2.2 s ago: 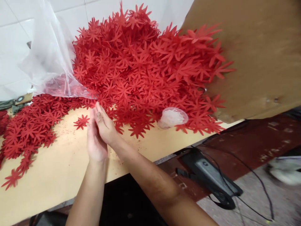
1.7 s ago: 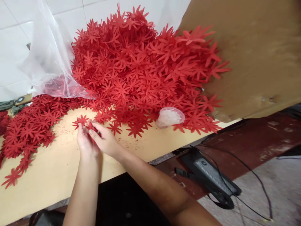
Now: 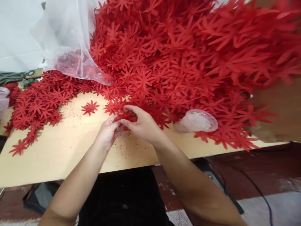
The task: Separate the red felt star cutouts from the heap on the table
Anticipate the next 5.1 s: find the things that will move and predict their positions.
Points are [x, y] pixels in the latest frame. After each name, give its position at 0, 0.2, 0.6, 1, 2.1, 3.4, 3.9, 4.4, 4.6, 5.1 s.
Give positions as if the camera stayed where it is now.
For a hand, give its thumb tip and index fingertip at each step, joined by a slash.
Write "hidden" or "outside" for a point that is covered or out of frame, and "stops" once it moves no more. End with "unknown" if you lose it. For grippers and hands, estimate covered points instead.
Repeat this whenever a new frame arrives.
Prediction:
stack of red felt star cutouts: [123, 117] [121, 117] [121, 118] [123, 120] [121, 119] [111, 108] [113, 109] [110, 109] [112, 109] [115, 107]
left hand: [123, 120]/[123, 115] [124, 120]/[121, 117] [119, 117]/[117, 116] [123, 116]/[119, 112] [124, 118]/[119, 115] [110, 112]/[108, 106] [114, 107]/[112, 111] [111, 106]/[106, 109] [115, 106]/[110, 109] [119, 108]/[114, 109]
right hand: [123, 120]/[122, 110] [120, 115]/[120, 114] [120, 115]/[124, 115] [120, 113]/[124, 120] [131, 109]/[134, 120] [116, 100]/[119, 101] [112, 108]/[116, 111] [125, 100]/[126, 96] [116, 108]/[117, 103] [116, 105]/[121, 113]

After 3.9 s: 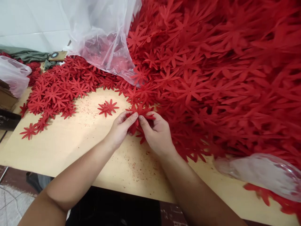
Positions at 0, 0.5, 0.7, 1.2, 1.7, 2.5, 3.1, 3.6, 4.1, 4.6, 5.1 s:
left hand: [140, 115]/[135, 118] [135, 111]/[127, 113] [141, 114]/[132, 115] [148, 119]/[138, 117] [139, 116]/[133, 115] [150, 121]/[139, 124] [144, 121]/[140, 119] [148, 123]/[139, 120] [149, 122]/[140, 119] [147, 121]/[139, 117] [144, 118]/[135, 118]
right hand: [136, 116]/[139, 120] [158, 109]/[159, 104] [142, 116]/[144, 109] [144, 113]/[145, 123] [149, 113]/[161, 98] [148, 111]/[149, 115] [170, 102]/[171, 118] [161, 105]/[168, 115] [149, 115]/[152, 122] [153, 112]/[150, 107] [168, 102]/[171, 109]

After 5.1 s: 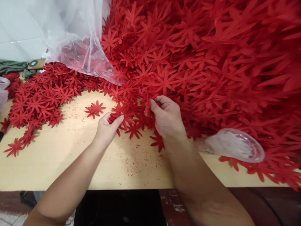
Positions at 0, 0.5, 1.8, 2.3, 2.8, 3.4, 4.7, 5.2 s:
stack of red felt star cutouts: [120, 116] [122, 117] [125, 120] [121, 115] [127, 119] [127, 118] [119, 116] [118, 114]
left hand: [127, 116]/[120, 116] [127, 115]/[122, 117] [129, 117]/[125, 116] [125, 115]/[121, 114] [133, 119]/[127, 121] [129, 118]/[126, 112] [125, 114]/[120, 112] [122, 110]/[116, 114]
right hand: [145, 98]/[150, 104] [144, 99]/[147, 103] [141, 101]/[148, 115] [139, 103]/[142, 107] [132, 108]/[136, 115] [147, 98]/[151, 91] [145, 98]/[148, 98] [120, 116]/[122, 116]

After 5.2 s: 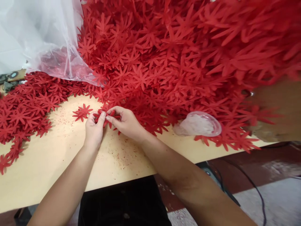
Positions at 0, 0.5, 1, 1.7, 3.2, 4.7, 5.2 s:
left hand: [106, 111]/[103, 115] [116, 116]/[109, 115] [113, 114]/[108, 115] [108, 110]/[100, 114] [113, 114]/[111, 116] [110, 113]/[105, 117] [109, 113]/[105, 114]
right hand: [105, 116]/[108, 116] [107, 110]/[118, 118] [106, 113]/[110, 116] [130, 89]/[133, 102] [106, 117]/[107, 112] [109, 113]/[113, 121] [114, 108]/[113, 103]

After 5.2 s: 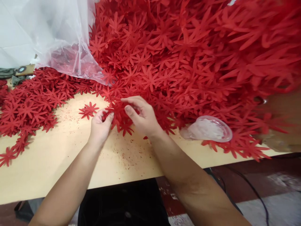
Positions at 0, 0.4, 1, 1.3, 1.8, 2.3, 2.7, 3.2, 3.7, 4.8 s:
stack of red felt star cutouts: [115, 113] [116, 116] [110, 117] [107, 118] [112, 119] [113, 117] [114, 115] [111, 116] [114, 115] [110, 114]
left hand: [116, 112]/[113, 112] [122, 113]/[112, 117] [117, 113]/[113, 113] [111, 109]/[108, 110] [120, 113]/[116, 110] [122, 113]/[114, 118] [124, 113]/[115, 119] [117, 109]/[113, 116] [118, 116]/[117, 111] [111, 110]/[110, 115]
right hand: [123, 106]/[121, 102] [117, 111]/[121, 115] [123, 107]/[127, 113] [130, 101]/[135, 92] [117, 111]/[122, 112] [116, 115]/[118, 114] [121, 107]/[123, 108] [117, 112]/[117, 106] [127, 106]/[126, 97] [134, 100]/[135, 93]

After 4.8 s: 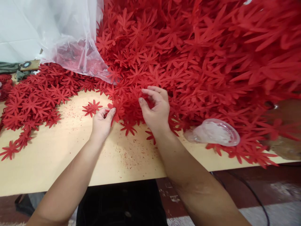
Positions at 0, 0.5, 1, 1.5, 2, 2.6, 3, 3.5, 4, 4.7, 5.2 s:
stack of red felt star cutouts: [114, 112] [116, 113] [119, 110] [120, 108] [118, 112] [111, 116] [117, 112] [117, 112] [128, 101] [115, 115] hidden
left hand: [115, 108]/[114, 113] [119, 107]/[115, 116] [118, 111]/[117, 110] [119, 111]/[113, 103] [117, 107]/[117, 110] [118, 108]/[113, 112] [126, 111]/[120, 108] [126, 112]/[119, 111] [125, 104]/[120, 91] [96, 112]/[93, 105] [93, 109]/[87, 97]
right hand: [140, 99]/[141, 92] [118, 115]/[121, 114] [136, 98]/[144, 110] [129, 104]/[130, 106] [119, 116]/[124, 116] [140, 95]/[147, 109] [127, 109]/[135, 118] [124, 109]/[130, 120] [139, 97]/[139, 99] [111, 124]/[111, 111] [117, 115]/[112, 114]

